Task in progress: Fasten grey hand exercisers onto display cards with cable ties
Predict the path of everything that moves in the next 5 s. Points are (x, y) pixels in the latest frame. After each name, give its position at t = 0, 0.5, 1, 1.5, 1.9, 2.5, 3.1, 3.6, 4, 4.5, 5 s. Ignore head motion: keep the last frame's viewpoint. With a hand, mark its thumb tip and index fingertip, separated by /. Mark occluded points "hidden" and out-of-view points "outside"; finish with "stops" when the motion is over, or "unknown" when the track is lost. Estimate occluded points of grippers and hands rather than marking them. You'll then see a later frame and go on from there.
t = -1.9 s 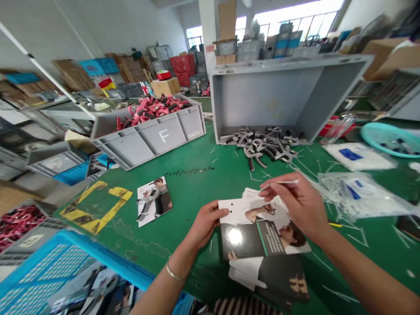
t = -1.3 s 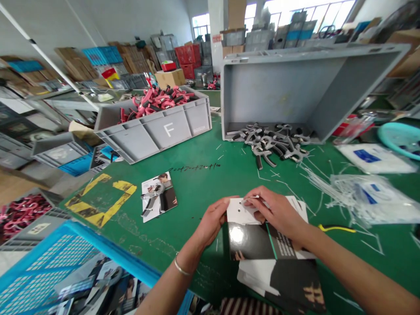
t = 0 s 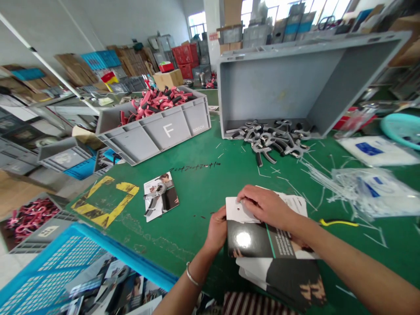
printed display card: (269, 231) (271, 232) (262, 208) (279, 232) (283, 240) stops
grey hand exerciser: (262, 151) (262, 151) (262, 151) (265, 151) (299, 152) (288, 238) (286, 241) (283, 236) (286, 236) (275, 225) (275, 230)
white cable tie: (241, 200) (242, 205) (232, 208) (271, 259) (274, 263) (274, 263) hidden hidden hidden hidden (271, 257)
left hand: (239, 217)/(242, 213) (229, 207)/(230, 200) (234, 208)/(228, 199) (263, 264)/(253, 234) (233, 205)/(229, 187) (260, 229)/(267, 223) (273, 220)/(277, 222) (273, 219)/(277, 218) (275, 224)/(279, 226) (290, 263)/(292, 265) (258, 263)/(259, 252)
right hand: (246, 201)/(239, 203) (241, 208)/(242, 209) (295, 167)/(288, 165) (256, 158)/(259, 157) (325, 160)/(307, 173) (312, 235)/(316, 244) (283, 226)/(284, 232) (282, 229)/(281, 235) (281, 226)/(280, 232) (277, 219)/(272, 211) (283, 263)/(281, 260)

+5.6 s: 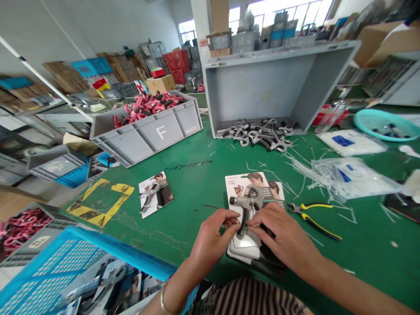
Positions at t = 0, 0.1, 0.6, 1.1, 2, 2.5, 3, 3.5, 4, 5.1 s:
printed display card: (253, 214) (253, 214) (253, 214) (259, 195) (258, 189) (260, 191) (247, 204) (249, 188) (246, 187) (226, 166)
grey hand exerciser: (250, 207) (251, 207) (254, 207) (255, 190) (254, 188) (256, 191) (249, 199) (248, 187) (246, 185) (227, 164)
yellow and black cutting pliers: (309, 215) (309, 215) (309, 215) (309, 215) (309, 215) (309, 215) (312, 213) (281, 210) (275, 200) (256, 194)
white cable tie: (243, 224) (245, 224) (254, 227) (248, 203) (247, 208) (245, 208) (234, 201) (239, 198) (238, 197) (229, 184)
left hand: (238, 227)/(240, 221) (243, 228)/(244, 225) (248, 229)/(249, 227) (247, 205)/(247, 204) (245, 205)/(244, 210) (234, 211)/(235, 205) (233, 199)/(237, 201) (242, 193)/(237, 190) (239, 192)/(235, 189) (225, 179)/(223, 178)
right hand: (250, 227)/(251, 229) (251, 226)/(249, 227) (263, 228)/(264, 234) (253, 203)/(256, 208) (252, 207)/(253, 208) (269, 209)/(266, 213) (318, 220)/(314, 210) (291, 223)/(280, 208) (286, 205)/(269, 182) (262, 203)/(256, 181)

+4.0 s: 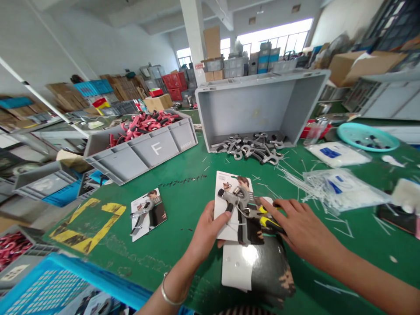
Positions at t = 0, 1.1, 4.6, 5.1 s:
printed display card: (236, 207) (217, 186) (157, 190) (195, 206)
grey hand exerciser: (238, 204) (218, 183) (159, 188) (196, 203)
yellow and black cutting pliers: (268, 218) (249, 212) (226, 209) (227, 207)
white cable tie: (230, 217) (221, 203) (168, 205) (193, 230)
left hand: (230, 211)/(228, 208) (216, 198)/(215, 196) (161, 195)/(159, 190) (191, 208)/(192, 202)
right hand: (279, 222)/(260, 199) (254, 222)/(248, 199) (223, 216)/(223, 202) (233, 213)/(225, 192)

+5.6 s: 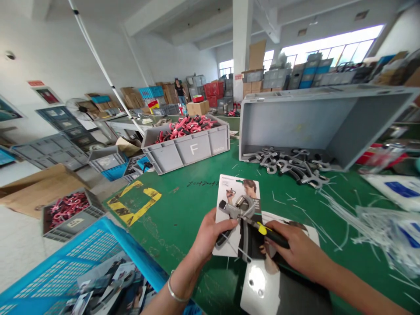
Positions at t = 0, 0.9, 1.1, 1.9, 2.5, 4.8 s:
printed display card: (238, 216) (223, 191) (225, 190) (232, 208) (244, 205) (183, 215)
grey hand exerciser: (240, 213) (226, 187) (228, 187) (234, 208) (241, 204) (183, 213)
yellow and black cutting pliers: (265, 231) (266, 229) (266, 228) (368, 281) (359, 280) (347, 274)
display card with grey exerciser attached: (238, 211) (238, 211) (238, 211) (238, 211) (256, 197) (191, 212)
white cable tie: (231, 243) (240, 213) (243, 213) hidden hidden hidden
left hand: (237, 220)/(233, 214) (228, 197)/(219, 188) (231, 199)/(219, 189) (236, 208)/(230, 201) (257, 210)/(261, 198) unknown
right hand: (266, 238)/(263, 237) (270, 240)/(267, 220) (266, 238)/(265, 219) (359, 284)/(370, 282) (335, 268)/(333, 256) (349, 254)/(339, 249)

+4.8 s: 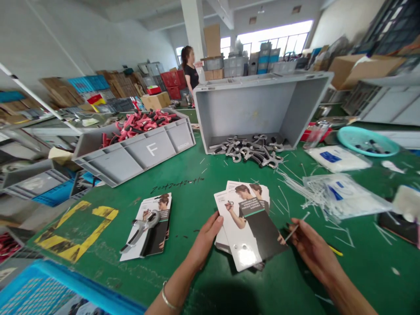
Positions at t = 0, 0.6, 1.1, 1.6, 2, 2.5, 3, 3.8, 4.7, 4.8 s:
printed display card: hidden (219, 228) (214, 228) (218, 228) (218, 228) (215, 225) (213, 221) (216, 221) (233, 231) (234, 230)
white cable tie: (297, 227) (273, 205) (224, 208) (217, 212) (210, 218) (212, 215) (211, 216) (218, 214) hidden hidden
right hand: (296, 222)/(290, 220) (277, 201)/(276, 200) (218, 209)/(215, 210) (214, 215)/(211, 216) (212, 217)/(209, 219) (216, 214)/(211, 215) (213, 222)/(209, 220) (285, 201)/(288, 203) (230, 204)/(226, 202) (229, 207)/(223, 204)

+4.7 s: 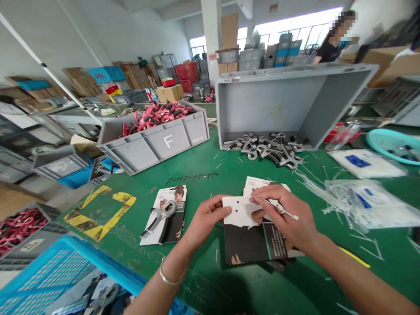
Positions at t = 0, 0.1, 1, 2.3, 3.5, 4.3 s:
printed display card: (255, 229) (255, 229) (244, 221) (242, 220) (262, 223) (262, 223)
grey hand exerciser: hidden hidden hidden hidden (287, 153) (270, 218)
white cable tie: (279, 207) (271, 209) (229, 196) (225, 208) hidden (274, 244)
left hand: (232, 209)/(236, 202) (232, 209)/(235, 200) (218, 226)/(221, 228) (224, 202)/(222, 198) unknown
right hand: (260, 202)/(256, 200) (257, 204)/(252, 201) (229, 197)/(226, 198) (267, 184)/(261, 184) (292, 150)/(294, 151) (291, 234)/(286, 221)

